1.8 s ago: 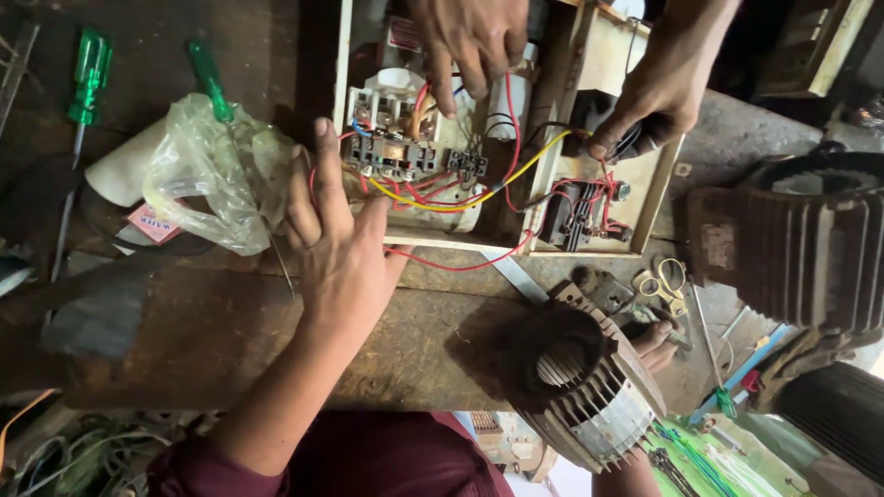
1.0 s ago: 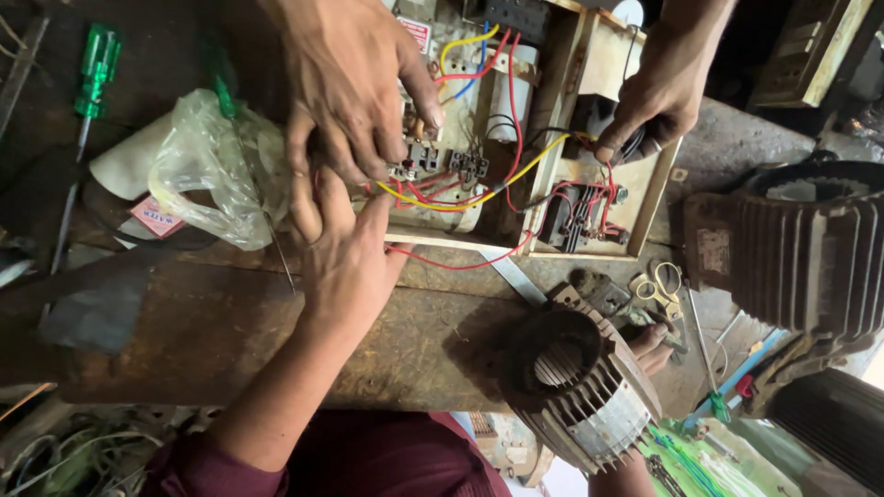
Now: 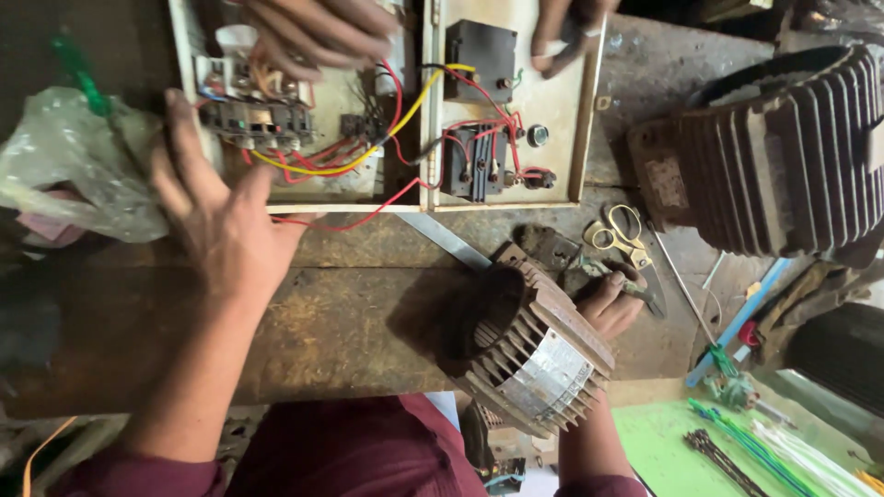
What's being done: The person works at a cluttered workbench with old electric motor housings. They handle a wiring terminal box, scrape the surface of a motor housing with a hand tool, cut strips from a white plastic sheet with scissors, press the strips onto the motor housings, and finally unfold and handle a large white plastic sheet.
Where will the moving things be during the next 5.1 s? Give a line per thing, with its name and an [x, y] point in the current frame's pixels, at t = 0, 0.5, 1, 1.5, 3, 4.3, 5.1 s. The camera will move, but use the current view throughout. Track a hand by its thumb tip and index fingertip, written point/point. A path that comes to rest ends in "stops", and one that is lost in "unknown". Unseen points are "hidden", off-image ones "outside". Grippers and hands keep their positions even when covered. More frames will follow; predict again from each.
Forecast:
small rusty finned motor housing with nameplate: [532, 348] [532, 348] [532, 348] [532, 348] [532, 348] [532, 348] [512, 332]
worn dirty paintbrush: [569, 258] [578, 254] [580, 248] [594, 248] [586, 250] [593, 245] [631, 270]
left hand: [319, 206]/[275, 176] [332, 212]/[295, 171] [334, 204]/[301, 165] [331, 185]/[316, 156] [372, 99]/[361, 95] [430, 331]/[438, 300] [538, 277]/[523, 218]
right hand: [616, 278]/[619, 270] [590, 275]/[629, 275] [579, 272]/[629, 270] [586, 278]/[632, 267] [573, 285]/[633, 276] [611, 260]/[622, 247] [650, 280]/[647, 256]

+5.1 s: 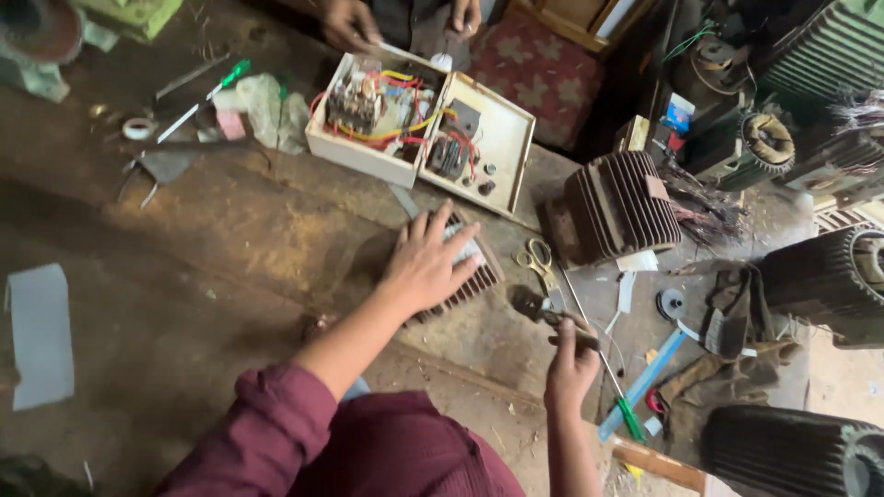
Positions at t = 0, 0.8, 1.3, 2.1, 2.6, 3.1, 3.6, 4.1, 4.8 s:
small rusty finned motor housing with nameplate: [450, 265] [447, 266] [449, 270] [452, 275] [458, 279] [462, 287] [464, 291] [461, 301] [454, 318]
worn dirty paintbrush: [552, 315] [514, 371] [492, 370] [507, 346] [509, 351] [504, 392] [567, 420] [579, 436] [572, 451]
left hand: [477, 259]/[475, 222] [464, 253]/[462, 223] [465, 253]/[464, 224] [464, 257]/[465, 230] [466, 260]/[470, 231] [470, 264]/[473, 234] [429, 258]/[427, 234] [410, 268]/[414, 256] [400, 288]/[384, 263]
right hand: [564, 320]/[565, 310] [503, 369]/[507, 354] [477, 342]/[479, 329] [494, 342]/[500, 327] [480, 359]/[485, 342] [498, 389]/[498, 370] [567, 428]/[573, 415] [579, 452]/[585, 440] [579, 475]/[587, 463]

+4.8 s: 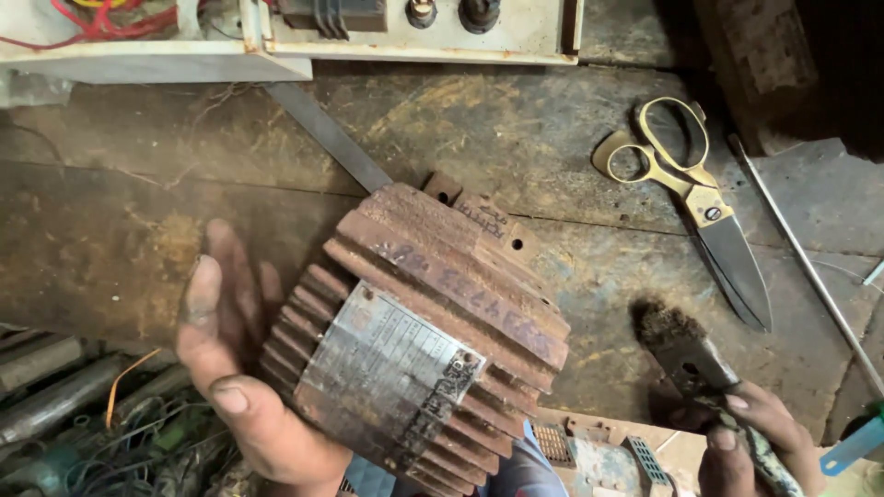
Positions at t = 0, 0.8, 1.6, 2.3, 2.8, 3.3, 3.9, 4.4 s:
small rusty finned motor housing with nameplate: [414, 338] [417, 338] [419, 336] [428, 316] [415, 287] [349, 197] [325, 275] [350, 369]
worn dirty paintbrush: [711, 387] [701, 385] [696, 387] [683, 376] [577, 375] [774, 441] [716, 452] [504, 424]
left hand: [223, 381]/[228, 271] [273, 435]/[142, 337] [222, 438]/[190, 312] [524, 418]/[438, 239] [494, 344]/[428, 288] [257, 232]/[290, 121] [451, 287]/[413, 252] [292, 334]/[203, 227]
right hand: [726, 429]/[741, 407] [729, 421]/[744, 407] [719, 421]/[735, 406] [659, 387]/[664, 364] [546, 400]/[541, 372] [760, 453]/[764, 417] [698, 461]/[706, 420] [498, 411]/[469, 387]

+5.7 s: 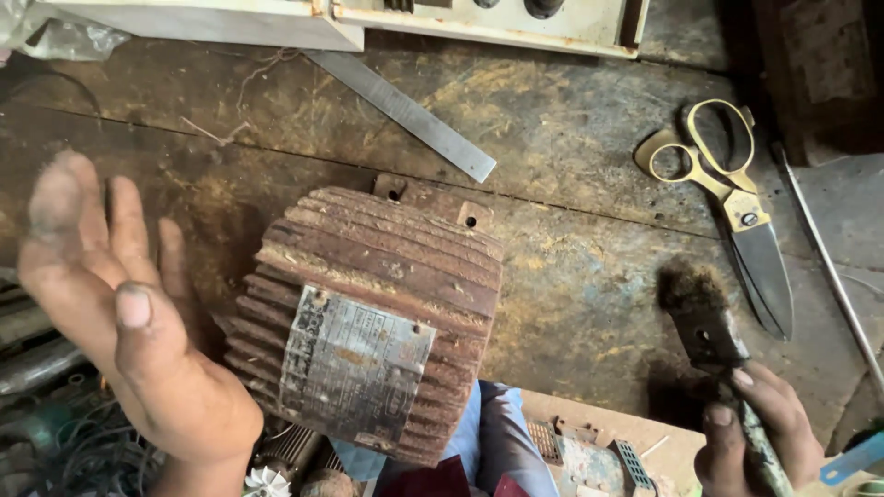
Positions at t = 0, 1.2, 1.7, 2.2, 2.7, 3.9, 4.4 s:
small rusty finned motor housing with nameplate: [370, 324] [387, 281] [389, 320] [405, 222] [400, 227] [353, 255] [376, 232]
worn dirty paintbrush: [721, 362] [751, 407] [721, 355] [748, 331] [744, 354] [786, 388] outside
left hand: [162, 289]/[84, 207] [444, 414]/[451, 375] [471, 401]/[437, 377] [564, 108]/[505, 88] [400, 80]/[410, 75] [232, 228]/[281, 216] [287, 252]/[252, 223]
right hand: [720, 406]/[743, 384] [766, 463]/[786, 427] [700, 366]/[715, 335] [727, 329]/[739, 291] [761, 370]/[762, 324] [818, 420]/[814, 364] outside

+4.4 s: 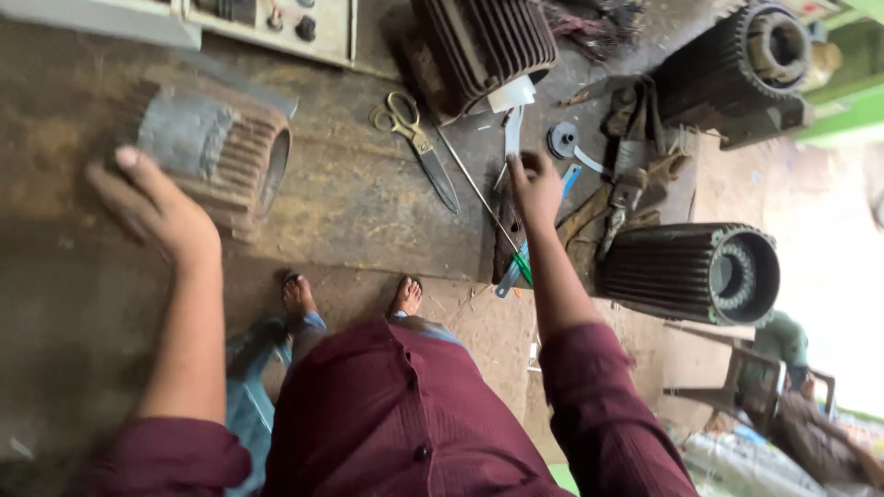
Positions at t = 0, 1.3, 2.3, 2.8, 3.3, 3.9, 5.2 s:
brass-handled scissors: [420, 142] [420, 142] [420, 142] [420, 142] [445, 194] [424, 224] [456, 215]
narrow white plastic strip: [512, 134] [518, 134] [447, 222] [408, 191] [356, 187] [361, 188] [327, 192]
left hand: [134, 154]/[94, 153] [357, 279]/[354, 262] [430, 252]/[420, 243] [392, 191]/[385, 185] [385, 248]/[393, 223] [387, 254]/[400, 222] [396, 204]/[404, 193]
right hand: [510, 151]/[523, 152] [505, 150]/[512, 160] [446, 251]/[445, 242] [433, 186]/[431, 166] [437, 193]/[449, 182] [415, 231]/[425, 221] [446, 217]/[462, 189]

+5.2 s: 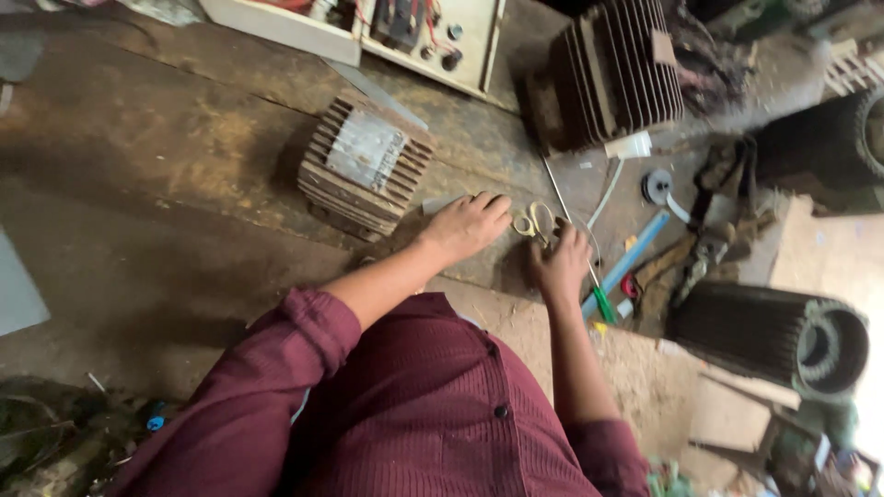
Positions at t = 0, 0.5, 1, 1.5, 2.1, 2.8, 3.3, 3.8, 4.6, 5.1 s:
small rusty finned motor housing with nameplate: [366, 166] [366, 166] [384, 169] [382, 166] [383, 167] [381, 166] [380, 163] [383, 168] [368, 162] [368, 162]
narrow white plastic strip: [445, 204] [482, 193] [408, 190] hidden hidden [404, 188] [404, 188] [426, 217] [463, 263] [433, 247]
left hand: [496, 222]/[504, 214] [475, 184]/[472, 175] [391, 120]/[375, 92] [391, 120]/[374, 92] [391, 121]/[374, 96] [390, 117]/[373, 100] [392, 116]/[377, 100] [393, 118]/[378, 104] [429, 252]/[437, 266] [421, 266]/[421, 259]
right hand: [537, 240]/[556, 217] [482, 210]/[494, 183] [404, 196]/[410, 183] [396, 188]/[401, 174] [398, 196]/[405, 188] [413, 205]/[416, 198] [415, 203]/[421, 199] [396, 196]/[397, 175] [496, 273]/[492, 256] [531, 257]/[559, 236]

